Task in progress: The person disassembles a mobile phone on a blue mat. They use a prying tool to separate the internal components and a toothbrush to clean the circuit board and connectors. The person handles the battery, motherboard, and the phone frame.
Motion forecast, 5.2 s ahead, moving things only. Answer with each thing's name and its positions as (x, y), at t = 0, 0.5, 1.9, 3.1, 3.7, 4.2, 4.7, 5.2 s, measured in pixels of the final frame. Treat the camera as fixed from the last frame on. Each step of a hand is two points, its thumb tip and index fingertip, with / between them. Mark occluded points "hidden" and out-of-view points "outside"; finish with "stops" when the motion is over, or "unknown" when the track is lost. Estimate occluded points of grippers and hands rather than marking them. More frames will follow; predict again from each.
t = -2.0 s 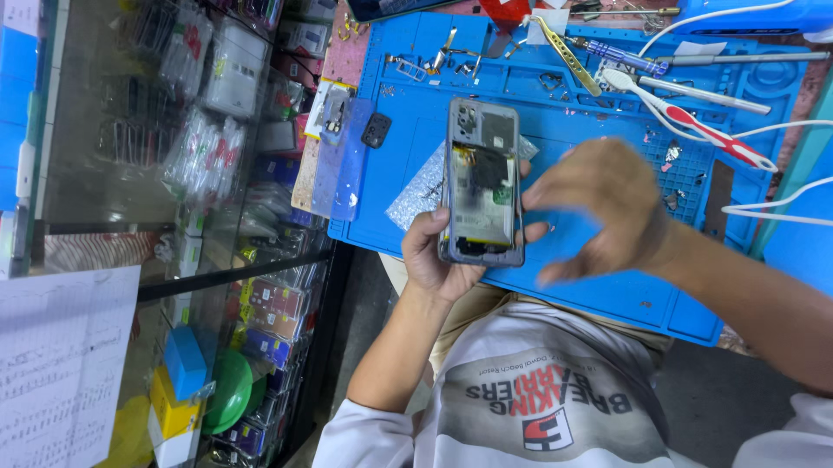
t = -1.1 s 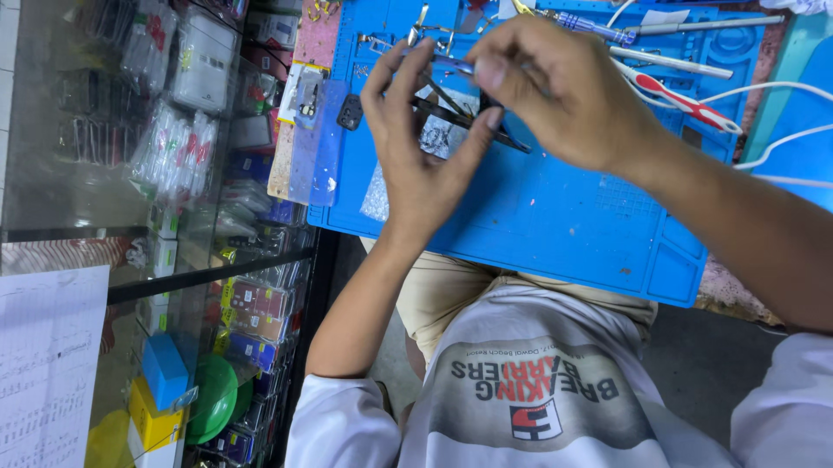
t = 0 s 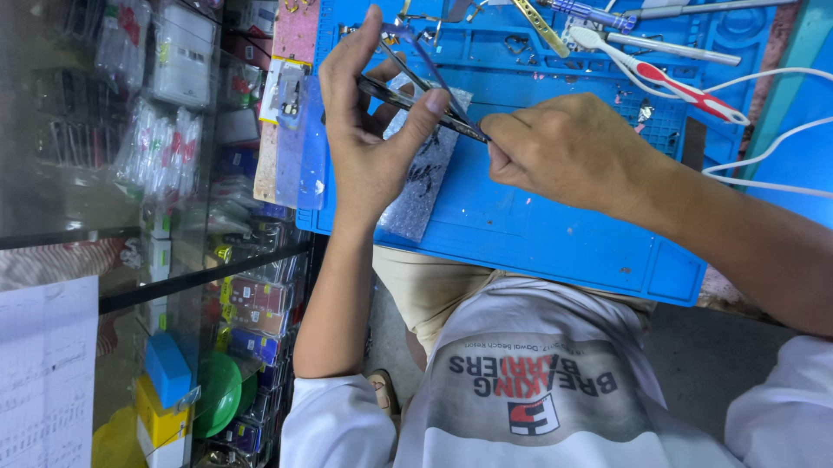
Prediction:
opened phone body with battery and motherboard: (414, 107) (401, 109) (407, 149) (414, 148) stops
grey-blue phone frame: (429, 68) (412, 80) (422, 78) (426, 88) (425, 87) (428, 89) (427, 85) (438, 92)
left hand: (442, 102)/(374, 34) (413, 98)/(355, 44) (372, 153)/(335, 92) (379, 157)/(351, 91) (378, 157)/(347, 96) (380, 158)/(350, 97) (376, 155)/(346, 97) (378, 149)/(350, 90)
right hand: (496, 149)/(504, 139) (477, 163)/(487, 141) (460, 132)/(463, 107) (491, 112)/(494, 109) (463, 144)/(472, 134) (456, 146)/(467, 137) (454, 136)/(463, 131) (491, 78)/(495, 68)

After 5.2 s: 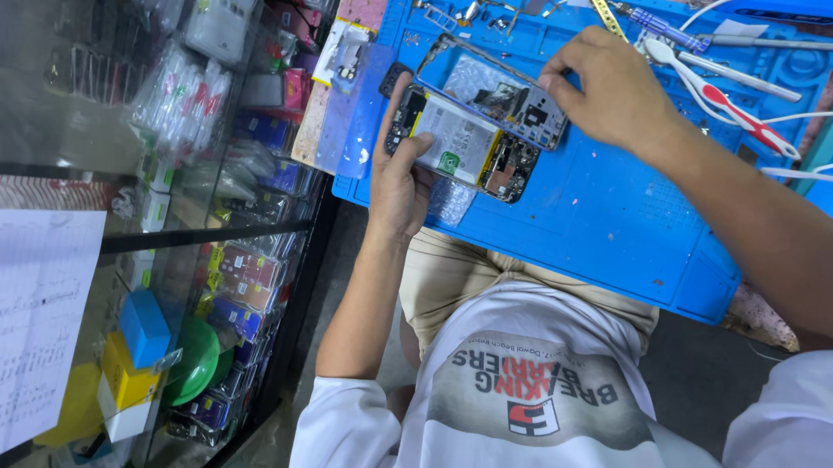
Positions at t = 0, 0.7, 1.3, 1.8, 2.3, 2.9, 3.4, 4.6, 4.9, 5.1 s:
opened phone body with battery and motherboard: (463, 144) (446, 162) (509, 129) (562, 154) (562, 153) (549, 150) (471, 140) (536, 165) stops
grey-blue phone frame: (492, 91) (443, 48) (432, 54) stops
bubble wrap pouch: (450, 198) (450, 198) (450, 198) (450, 198) (450, 198) (450, 198) (450, 198) (561, 153) (561, 143) (561, 143)
left hand: (429, 139)/(408, 74) (389, 169)/(365, 104) (454, 158)/(372, 81) (542, 209)/(520, 123) (549, 210)/(518, 123) (544, 209)/(499, 129) (476, 188)/(427, 128) (507, 220)/(481, 126) (507, 217)/(473, 144) (356, 203)/(391, 204)
right hand: (549, 85)/(553, 76) (506, 9)/(514, 8) (573, 135)/(554, 128) (664, 113)/(619, 126) (650, 124)/(615, 125) (748, 77)/(712, 99) (796, 49)/(761, 83) (626, 142)/(629, 133) stops

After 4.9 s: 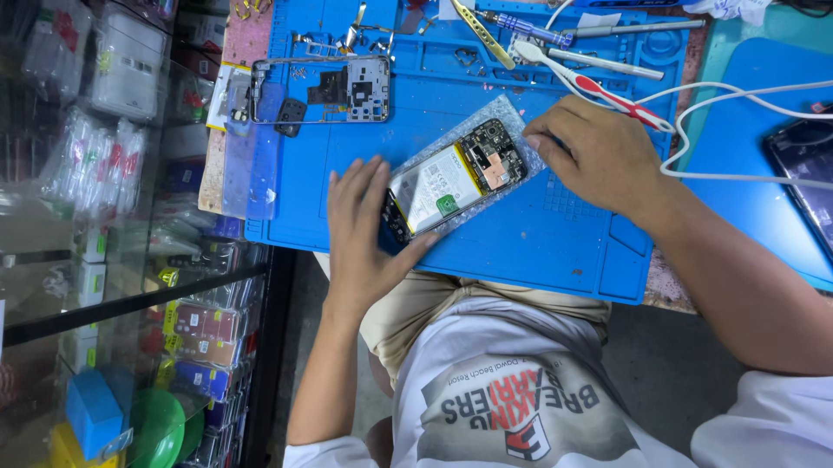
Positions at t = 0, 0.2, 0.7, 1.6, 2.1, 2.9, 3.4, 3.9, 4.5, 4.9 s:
opened phone body with battery and motherboard: (454, 179) (454, 179) (454, 179) (467, 178) (442, 184) (443, 190) (437, 179) (432, 175) (441, 177) (445, 189)
bubble wrap pouch: (466, 169) (466, 169) (466, 169) (466, 169) (466, 169) (466, 169) (466, 169) (466, 169) (452, 154) (446, 160)
red and white toothbrush: (592, 86) (592, 86) (592, 86) (576, 87) (521, 157) (516, 145) (547, 191) (560, 159) (541, 173) (546, 137)
left hand: (434, 236)/(384, 170) (261, 264)/(308, 249) (383, 316)/(373, 279) (471, 239)/(454, 181) (439, 222)/(450, 176) (440, 227)/(436, 184) (433, 221)/(426, 183) (430, 221)/(423, 184) (447, 224)/(427, 186) (466, 224)/(430, 197)
right hand: (530, 143)/(533, 136) (532, 144)/(535, 135) (550, 132)/(537, 114) (592, 100)/(606, 94) (542, 172)/(552, 162) (539, 162)/(552, 155) (563, 202)/(576, 197) (566, 184)/(587, 180) (557, 172)/(578, 168) (555, 155)/(575, 158)

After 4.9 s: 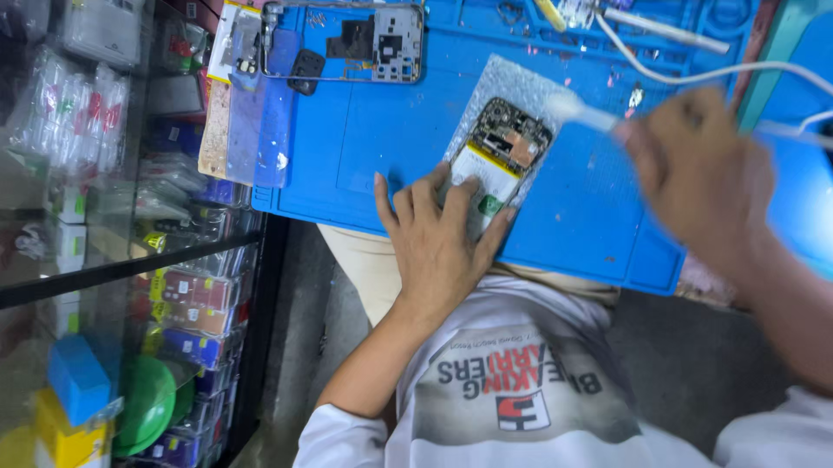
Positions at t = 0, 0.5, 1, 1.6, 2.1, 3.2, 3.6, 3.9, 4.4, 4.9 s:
opened phone body with battery and motherboard: (487, 175) (488, 177) (486, 172) (487, 164) (489, 174) (605, 89) (601, 90) (599, 89) (604, 84) (604, 91)
red and white toothbrush: (617, 126) (573, 153) (573, 151) (594, 128) (614, 64) hidden hidden hidden hidden hidden
left hand: (510, 214)/(474, 184) (513, 211)/(473, 182) (510, 211)/(469, 184) (511, 214)/(470, 187) (494, 222)/(472, 174) (543, 137)/(548, 113) (540, 139)/(545, 110) (539, 140)/(545, 108) (543, 141)/(550, 109) (544, 141)/(553, 110)
right hand: (611, 146)/(632, 150) (586, 149)/(610, 148) (599, 157)/(594, 137) (592, 194)/(587, 176) (650, 111)/(633, 78) (639, 128)/(653, 57) (640, 122)/(650, 51) (640, 120)/(649, 48) (643, 122)/(653, 50) (646, 125)/(651, 50)

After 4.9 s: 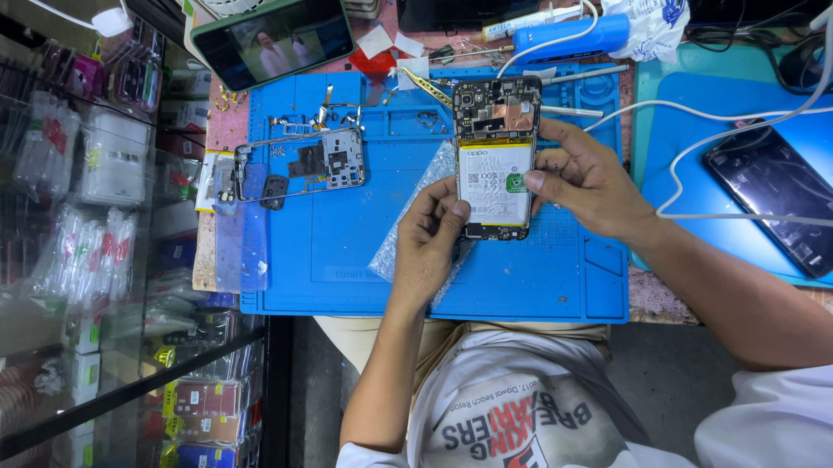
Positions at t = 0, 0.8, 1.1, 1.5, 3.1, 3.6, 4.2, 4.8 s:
opened phone body with battery and motherboard: (496, 159) (495, 158) (496, 158) (497, 159) (395, 237) (388, 232) stops
gold tweezers: (431, 90) (431, 90) (431, 90) (431, 90) (421, 103) (466, 231) (438, 235) (438, 214)
left hand: (463, 205)/(466, 179) (463, 207)/(464, 180) (464, 207)/(465, 181) (467, 206)/(465, 180) (413, 267)/(359, 218) (401, 267)/(360, 217) stops
right hand: (535, 177)/(521, 123) (534, 178)/(520, 122) (533, 177)/(521, 122) (534, 179)/(521, 123) (427, 118)/(429, 109) (467, 245)/(469, 224) (443, 243)/(446, 229) (440, 221)/(441, 209)

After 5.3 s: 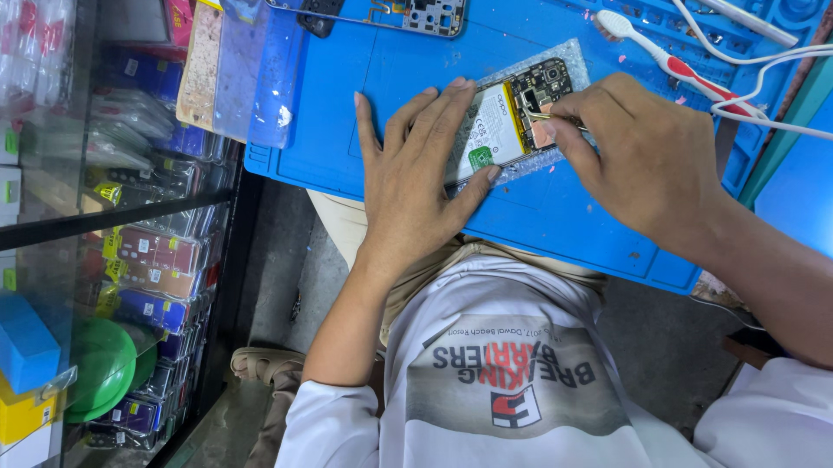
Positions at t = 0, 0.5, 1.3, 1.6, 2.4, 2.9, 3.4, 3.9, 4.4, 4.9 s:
gold tweezers: (560, 114) (544, 121) (579, 128) (555, 143) (586, 118) (573, 89) (545, 105) (553, 91) (552, 105) (576, 137)
left hand: (493, 175)/(469, 87) (493, 175)/(468, 86) (498, 180)/(471, 90) (494, 174)/(466, 87) (501, 172)/(517, 127) (505, 172)/(501, 151) (506, 177)/(505, 153) (508, 176)/(503, 156) (505, 175)/(503, 152) (514, 172)/(504, 150)
right hand: (553, 130)/(561, 115) (542, 135)/(557, 118) (563, 136)/(572, 121) (555, 158)/(567, 141) (575, 132)/(581, 113) (569, 109)/(572, 96) (569, 115)/(567, 92) (564, 106)/(565, 83) (567, 118)/(583, 98) (572, 156)/(574, 134)

